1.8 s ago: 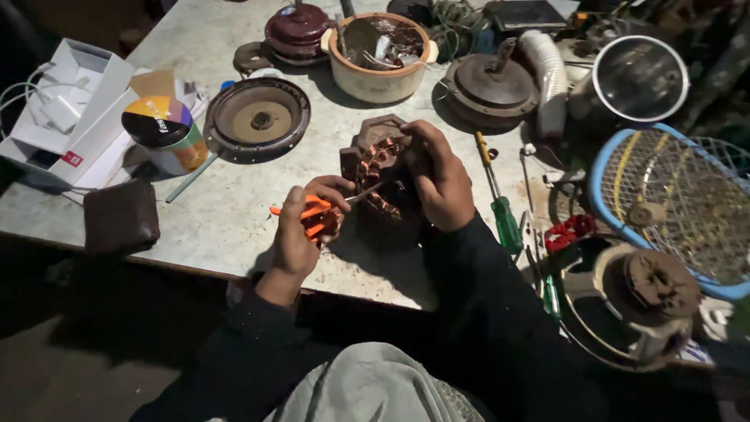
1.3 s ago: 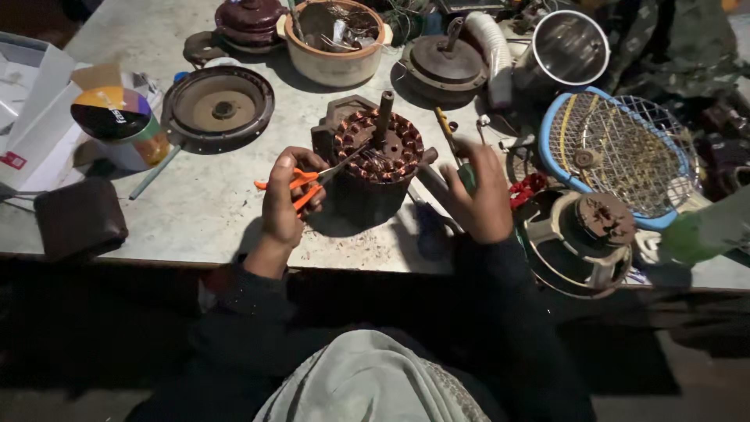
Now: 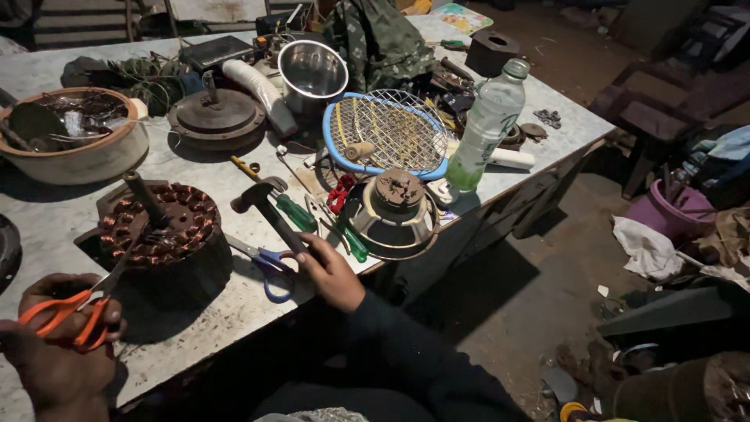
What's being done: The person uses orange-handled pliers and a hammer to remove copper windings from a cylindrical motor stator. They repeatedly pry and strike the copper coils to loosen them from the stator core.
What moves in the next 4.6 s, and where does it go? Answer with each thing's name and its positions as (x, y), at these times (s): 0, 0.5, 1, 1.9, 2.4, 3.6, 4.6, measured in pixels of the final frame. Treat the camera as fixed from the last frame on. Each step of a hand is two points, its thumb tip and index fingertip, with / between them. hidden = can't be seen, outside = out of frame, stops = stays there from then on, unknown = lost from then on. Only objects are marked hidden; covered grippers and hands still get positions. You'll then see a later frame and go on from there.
metal hammer: (279, 223) (285, 226) (280, 226) (288, 225) (185, 238) (154, 245) (144, 252)
left hand: (4, 321)/(76, 288) (7, 356)/(92, 304) outside/(96, 315) (64, 289)/(96, 285) (62, 290)/(95, 286) (62, 292)/(97, 275) outside/(80, 285)
right hand: (300, 256)/(297, 234) (302, 257)/(298, 238) (303, 260)/(299, 240) (309, 262)/(307, 237) (257, 284)/(215, 236) (238, 269)/(184, 232) (219, 283)/(173, 247)

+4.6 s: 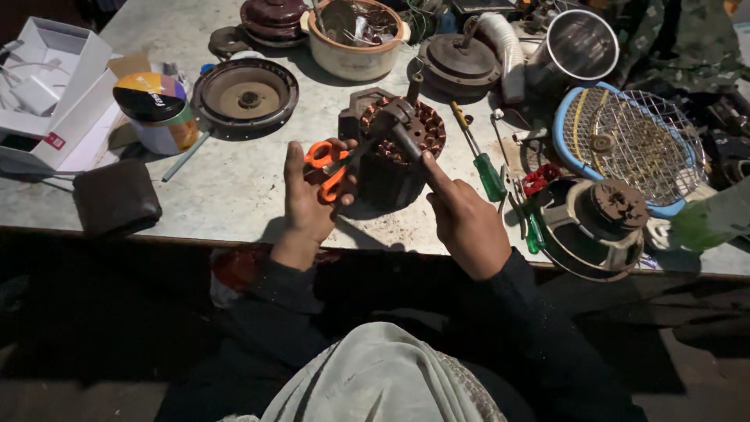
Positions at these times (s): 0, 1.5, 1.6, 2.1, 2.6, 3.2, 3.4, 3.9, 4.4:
metal hammer: (410, 145) (415, 150) (413, 150) (409, 148) (430, 136) (434, 129) (424, 147) (432, 154) (439, 158)
left hand: (289, 146)/(339, 145) (286, 165)/(322, 147) (288, 159)/(321, 146) (295, 151)/(318, 148) (294, 149)/(317, 146) (299, 156)/(318, 134) (307, 146)/(321, 130) (314, 141)/(323, 130) (326, 146)/(329, 145)
right hand: (431, 201)/(426, 153) (431, 205)/(430, 157) (434, 206)/(429, 155) (436, 209)/(423, 156) (457, 206)/(451, 146) (452, 196)/(455, 145) (435, 202)/(439, 152) (443, 214)/(446, 163) (458, 220)/(454, 167)

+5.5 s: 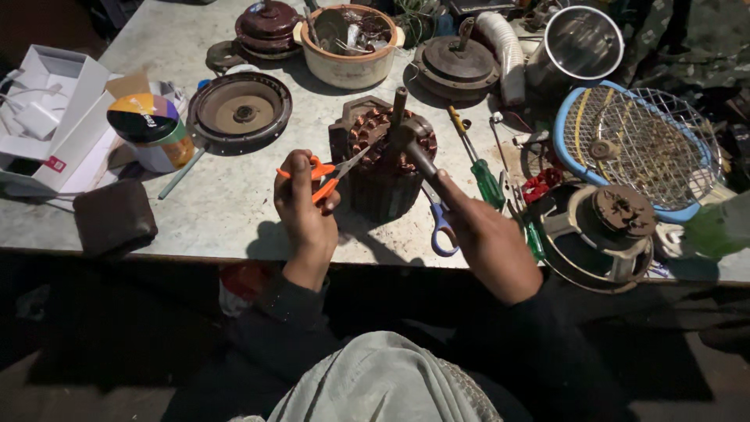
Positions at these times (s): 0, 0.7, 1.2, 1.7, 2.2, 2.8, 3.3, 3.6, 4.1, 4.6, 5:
metal hammer: (423, 163) (449, 103) (456, 116) (403, 168) (409, 151) (519, 69) (489, 100) (463, 90) (496, 85) (504, 99) (460, 151)
left hand: (297, 160)/(306, 159) (309, 172)/(313, 174) (285, 184)/(308, 168) (287, 182)/(311, 168) (290, 183)/(312, 165) (297, 181)/(317, 158) (305, 181)/(318, 155) (309, 180)/(321, 157) (312, 177)/(304, 150) (326, 178)/(330, 150) (322, 182)/(328, 156)
right hand: (446, 225)/(441, 171) (464, 194)/(475, 134) (456, 195)/(458, 130) (430, 218)/(404, 165) (440, 210)/(420, 151) (495, 185)/(517, 106) (442, 194)/(432, 138) (487, 188)/(493, 123) (481, 179)/(505, 115) (479, 167)/(492, 110) (462, 207)/(473, 156)

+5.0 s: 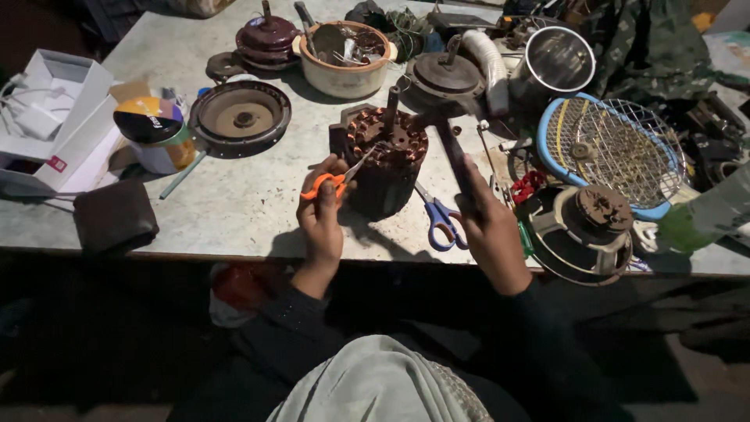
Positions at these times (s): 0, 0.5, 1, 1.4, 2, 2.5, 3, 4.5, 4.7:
orange-handled scissor-like pliers: (337, 183) (341, 197) (342, 203) (343, 176) (318, 197) (329, 185) (298, 190) (299, 191) (305, 187)
metal hammer: (455, 154) (457, 189) (451, 193) (453, 196) (462, 203) stops
motor stator with copper windings: (382, 161) (382, 161) (382, 161) (382, 161) (378, 161) (365, 155) (377, 150) stops
left hand: (327, 183)/(331, 160) (335, 202)/(342, 182) (339, 207)/(345, 188) (338, 175)/(339, 160) (317, 191)/(327, 182) (339, 184)/(345, 176) (295, 178)/(299, 169) (281, 184)/(295, 185) (282, 184)/(297, 186)
right hand: (459, 205)/(468, 157) (472, 218)/(467, 188) (463, 220)/(460, 193) (460, 224)/(460, 192) (374, 193)/(397, 120) (379, 193)/(399, 122) (371, 185)/(399, 114) (364, 190)/(389, 120) (363, 191)/(388, 121)

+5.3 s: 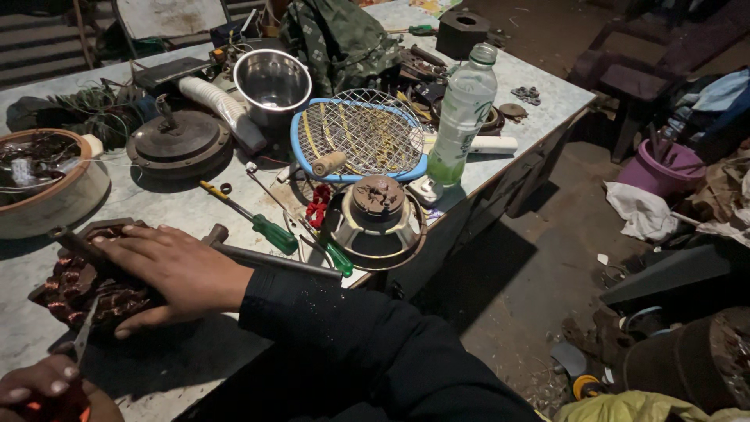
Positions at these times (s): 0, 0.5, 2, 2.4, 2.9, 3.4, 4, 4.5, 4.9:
orange-handled scissor-like pliers: (75, 369) (75, 367) (77, 382) (64, 398) (57, 401) (67, 398) (80, 371) (74, 375) (54, 380)
metal hammer: (258, 259) (258, 259) (258, 259) (258, 259) (258, 259) (258, 259) (258, 259) (258, 259) (232, 254)
left hand: (21, 405)/(24, 372) (33, 399)/(33, 374) (3, 401)/(37, 384) (6, 413)/(48, 399) outside/(44, 394) outside/(61, 397) (18, 388)/(48, 369) (20, 398)/(58, 383) outside/(47, 378)
right hand: (122, 336)/(98, 238) (122, 336)/(99, 239) (121, 334)/(97, 236) (124, 339)/(89, 245) (144, 330)/(110, 241) (166, 321)/(149, 235) (222, 308)/(214, 260) (225, 306)/(219, 270) (249, 272)/(237, 252)

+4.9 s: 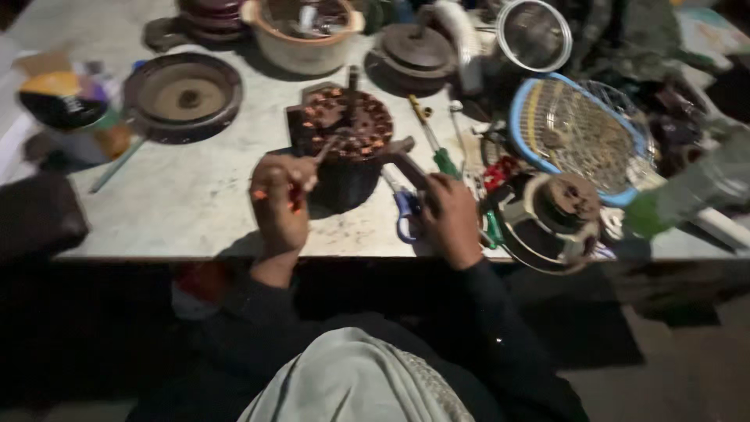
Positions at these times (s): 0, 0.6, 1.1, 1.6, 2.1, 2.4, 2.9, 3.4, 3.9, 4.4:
orange-handled scissor-like pliers: (299, 184) (295, 179) (289, 182) (297, 177) (298, 176) (291, 186) (297, 196) stops
metal hammer: (417, 176) (422, 168) (387, 144) (436, 78) (472, 73) (395, 137) (428, 181) (437, 185) stops
left hand: (272, 176)/(293, 180) (282, 169)/(298, 177) (285, 175)/(303, 177) (281, 176)/(301, 172) (288, 181)/(300, 157) (267, 180)/(289, 161) (266, 191)/(289, 176) (260, 189)/(285, 194) (266, 190)/(290, 194) (275, 186)/(289, 199)
right hand: (421, 199)/(425, 178) (433, 197)/(441, 163) (419, 183)/(417, 126) (442, 141)/(453, 82) (423, 156)/(425, 108) (409, 189)/(407, 138) (433, 190)/(424, 162) (389, 199)/(394, 170) (390, 209)/(387, 186) (388, 212)/(386, 191)

